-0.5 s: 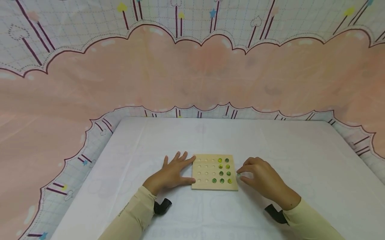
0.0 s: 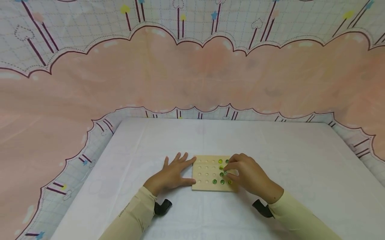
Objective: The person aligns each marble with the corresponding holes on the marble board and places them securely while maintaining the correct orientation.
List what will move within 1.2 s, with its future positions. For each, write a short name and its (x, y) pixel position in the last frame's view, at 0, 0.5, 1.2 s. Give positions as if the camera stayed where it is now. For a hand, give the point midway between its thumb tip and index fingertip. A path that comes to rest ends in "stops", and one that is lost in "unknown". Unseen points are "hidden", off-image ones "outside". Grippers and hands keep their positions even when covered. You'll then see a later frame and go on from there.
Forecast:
green glass marble: (225, 173) (215, 173) (213, 175)
right hand: (221, 175) (211, 175) (209, 176)

